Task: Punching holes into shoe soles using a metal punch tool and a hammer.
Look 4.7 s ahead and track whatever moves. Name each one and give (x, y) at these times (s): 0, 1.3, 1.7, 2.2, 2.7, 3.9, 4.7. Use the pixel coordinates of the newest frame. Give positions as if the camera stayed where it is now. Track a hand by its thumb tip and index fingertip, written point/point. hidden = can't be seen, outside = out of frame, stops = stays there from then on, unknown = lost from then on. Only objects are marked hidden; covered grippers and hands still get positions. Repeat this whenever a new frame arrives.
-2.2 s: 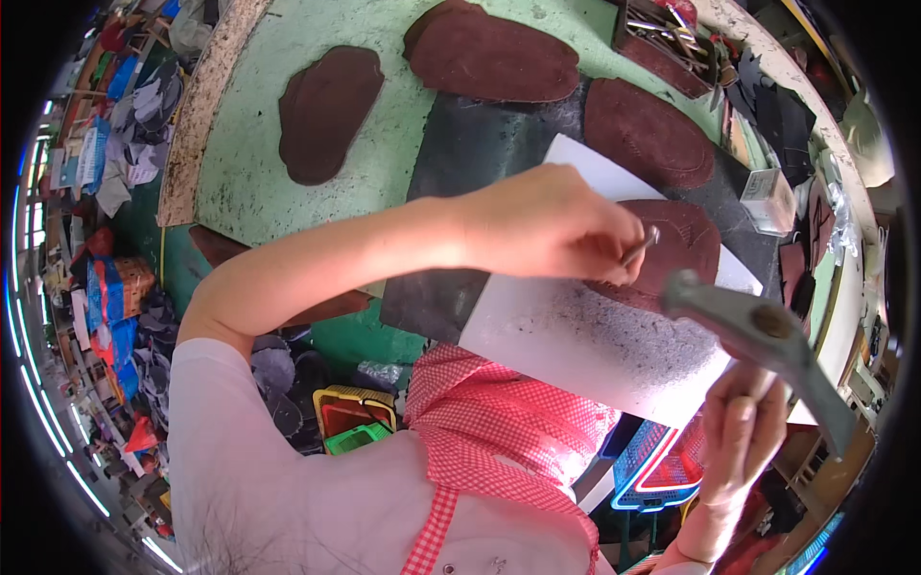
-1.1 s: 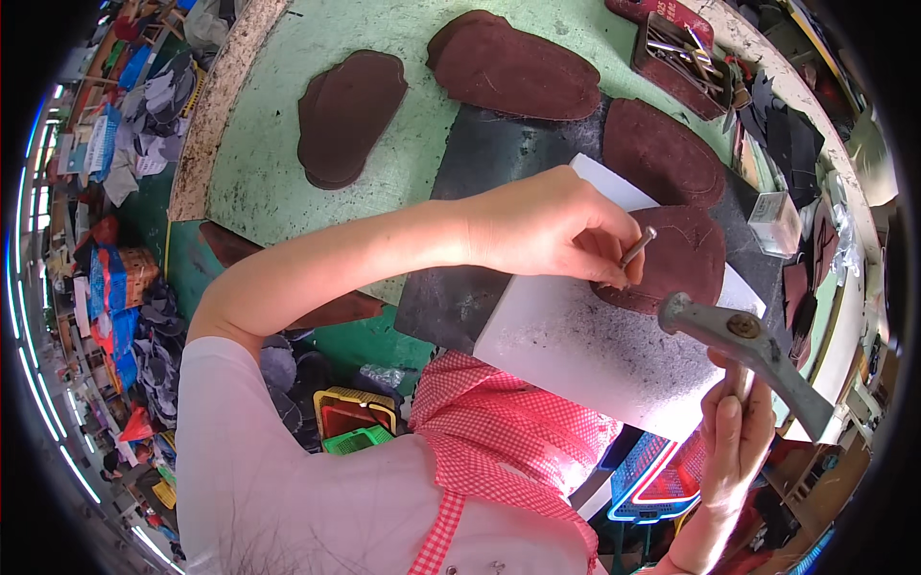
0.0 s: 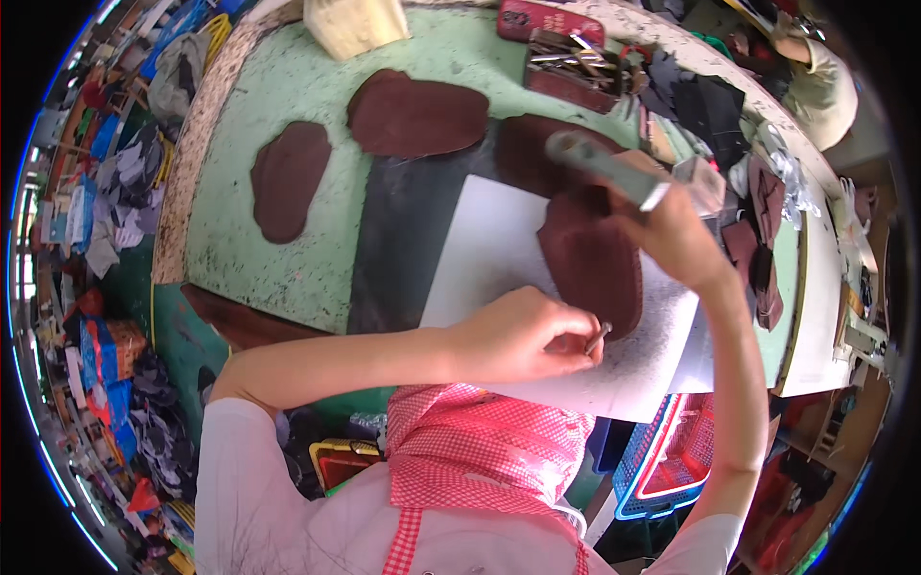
metal hammer with wooden handle: (616, 172) (690, 379) (757, 365) (801, 366) (769, 384) (776, 398) (739, 361)
thin metal punch tool: (597, 336) (642, 273) (642, 269) (643, 271) (656, 315) (651, 317) (643, 290)
left hand: (578, 364)/(582, 355) (639, 306)/(644, 300) (637, 298)/(641, 293) (640, 296)/(642, 292) (639, 311)/(648, 300) (632, 326)/(645, 313) (630, 320)/(639, 304)
right hand: (625, 221)/(619, 184) (676, 410)/(678, 394) (735, 407)/(748, 369) (772, 412)/(779, 360) (745, 411)/(750, 372) (722, 420)/(730, 390) (719, 405)/(712, 382)

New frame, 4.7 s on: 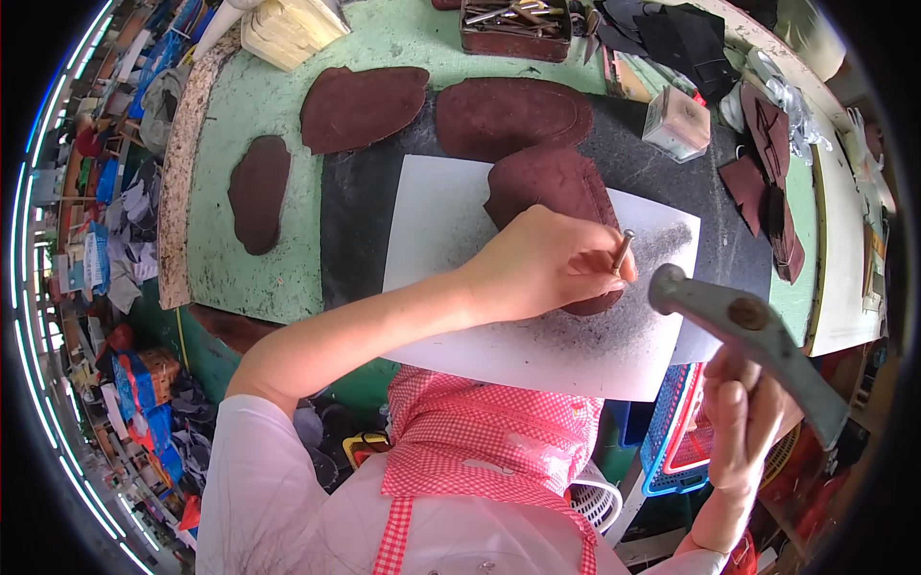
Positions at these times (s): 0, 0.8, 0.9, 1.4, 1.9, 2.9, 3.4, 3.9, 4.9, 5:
metal hammer with wooden handle: (747, 328) (718, 330) (749, 335) (790, 339) (803, 377) (735, 343) (725, 329) (780, 366) (791, 384) (794, 390)
thin metal punch tool: (623, 250) (611, 253) (609, 254) (609, 262) (608, 285) (622, 245) (623, 259) (624, 273) (613, 284) (614, 286)
left hand: (611, 286)/(621, 266) (599, 303)/(609, 288) (602, 294)/(608, 280) (592, 295)/(601, 282) (595, 307)/(602, 293) (618, 280)/(622, 272) (616, 300)/(625, 284) (609, 300)/(618, 285) (603, 312)/(607, 302) (604, 315)/(608, 303)
right hand: (723, 385)/(716, 355) (707, 397)/(717, 358) (721, 393)/(714, 366) (755, 402)/(731, 387) (731, 421)/(723, 390) (716, 394)/(709, 367) (704, 398)/(711, 369) (740, 423)/(737, 367) (741, 421)/(750, 378) (750, 420)/(756, 380)

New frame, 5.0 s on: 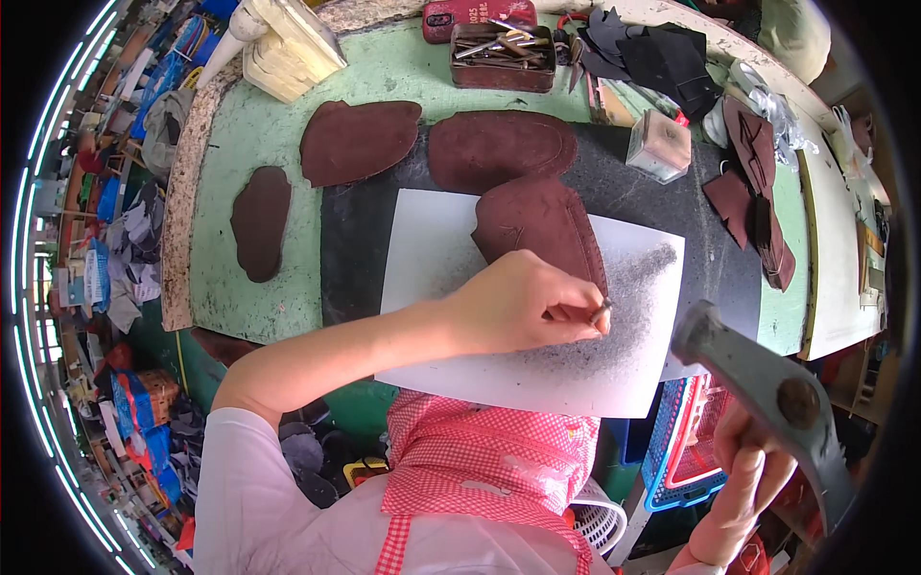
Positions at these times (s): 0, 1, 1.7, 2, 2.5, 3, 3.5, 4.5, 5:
metal hammer with wooden handle: (784, 398) (657, 321) (678, 361) (753, 331) (838, 358) (779, 320) (768, 326) (792, 327) (824, 367)
thin metal punch tool: (600, 309) (680, 104) (614, 264) (615, 252) (631, 296) (617, 272) (608, 269) (597, 273) (597, 290)
left hand: (591, 338)/(595, 326) (679, 117)/(672, 110) (600, 311)/(606, 302) (608, 293)/(615, 280) (608, 308)/(609, 294) (603, 303)/(611, 293) (599, 303)/(605, 293) (585, 307)/(590, 300) (588, 319)/(592, 306)
right hand: (739, 432)/(746, 391) (653, 358)/(654, 347) (673, 395)/(667, 376) (743, 381)/(750, 342) (757, 437)/(745, 384) (746, 399)/(778, 327) (739, 398)/(766, 329) (752, 403)/(757, 352) (741, 441)/(734, 451)

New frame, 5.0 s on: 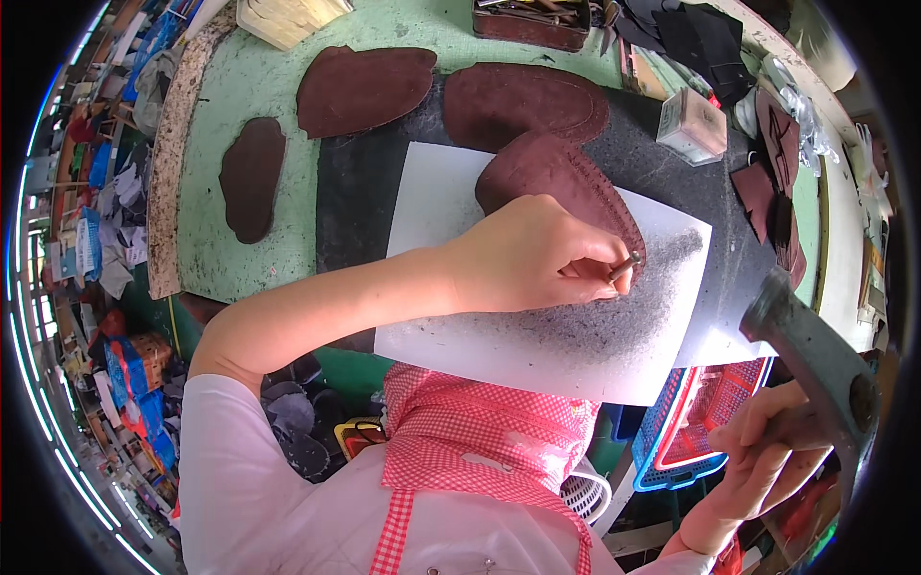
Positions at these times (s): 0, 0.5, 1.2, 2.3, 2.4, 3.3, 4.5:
metal hammer with wooden handle: (835, 381) (796, 338) (709, 319) (693, 311) (666, 286) (706, 329) (850, 352)
thin metal punch tool: (625, 267) (616, 264) hidden (722, 80) (653, 59) (625, 223) (631, 252)
left hand: (614, 298)/(617, 284) (601, 296)/(614, 279) (581, 293)/(594, 278) (711, 104)/(710, 94) (661, 99)/(665, 86) (619, 269)/(634, 255) (616, 278)/(621, 266)
right hand: (753, 441)/(742, 448) (745, 412)/(762, 347) (700, 395)/(715, 328) (669, 350)/(692, 320) (645, 318)/(672, 279) (695, 367)/(695, 340) (759, 385)/(766, 345)

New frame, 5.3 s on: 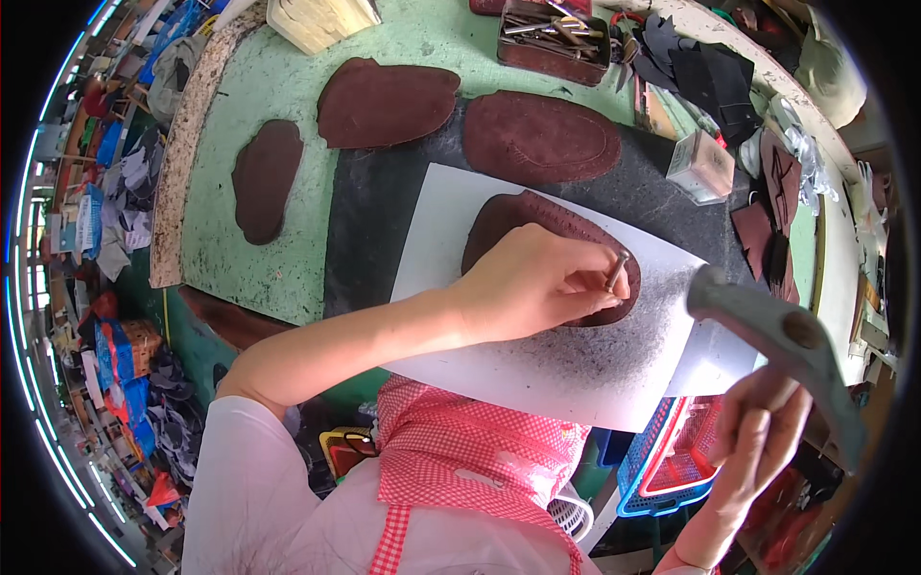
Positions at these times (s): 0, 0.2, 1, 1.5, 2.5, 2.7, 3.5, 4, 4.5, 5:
metal hammer with wooden handle: (792, 339) (822, 378) (710, 325) (653, 337) (692, 310) (730, 319) (791, 362) (705, 346) (722, 361) (793, 363)
thin metal punch tool: (617, 270) (615, 276) (597, 262) (727, 140) (600, 260) (606, 267) (596, 265) (591, 279) (586, 277) (583, 274)
left hand: (603, 301)/(614, 287) (604, 306)/(611, 297) (592, 297)/(597, 284) (722, 157)/(713, 150) (589, 298)/(597, 288) (591, 301)/(599, 292) (588, 297)/(593, 291) (576, 313)/(589, 296) (569, 311)/(582, 297) (564, 305)/(574, 296)
right hand: (753, 414)/(760, 367) (753, 453)/(774, 375) (709, 388)/(724, 332) (646, 389)/(653, 336) (673, 376)/(676, 328) (704, 383)/(715, 329) (746, 435)/(733, 382) (679, 411)/(682, 377) (683, 421)/(685, 377) (739, 446)/(712, 418)

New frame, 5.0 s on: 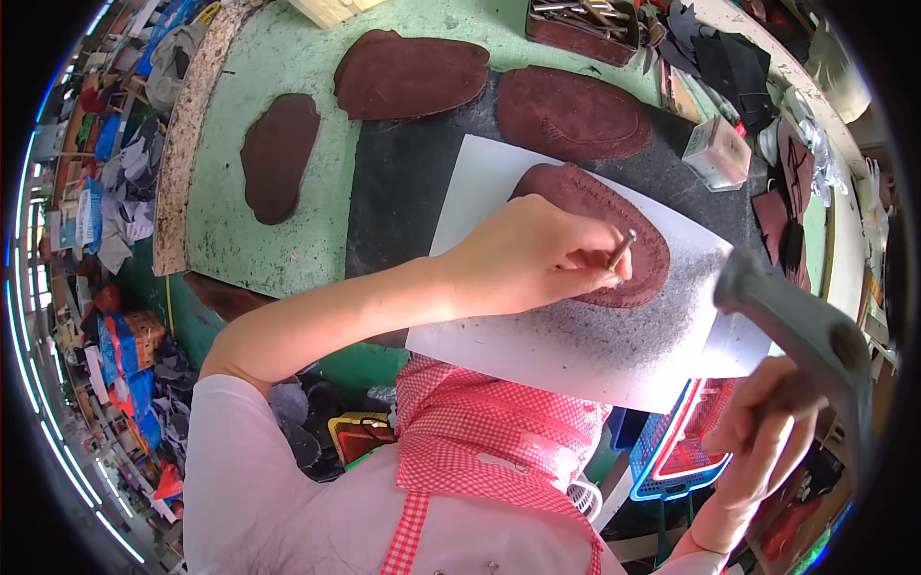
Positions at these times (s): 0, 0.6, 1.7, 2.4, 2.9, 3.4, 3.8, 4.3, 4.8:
metal hammer with wooden handle: (823, 342) (719, 316) (715, 300) (823, 321) (829, 357) (705, 289) (690, 281) (650, 282) (682, 312)
thin metal punch tool: (622, 250) hidden hidden (580, 237) (589, 262) hidden hidden hidden (749, 105)
left hand: (603, 281)/(612, 273) (589, 294)/(601, 276) (571, 286)/(583, 268) (562, 270)/(569, 258) (567, 290)/(581, 270) (546, 275)/(551, 262) (535, 277)/(540, 265) (523, 268)/(534, 260) (753, 133)/(750, 124)
right hand: (782, 419)/(747, 396) (720, 399)/(704, 371) (705, 377)/(696, 347) (763, 418)/(732, 393) (688, 492)/(708, 473) (684, 364)/(671, 347) (668, 369)/(660, 337) (641, 358)/(642, 329) (669, 351)/(672, 332)

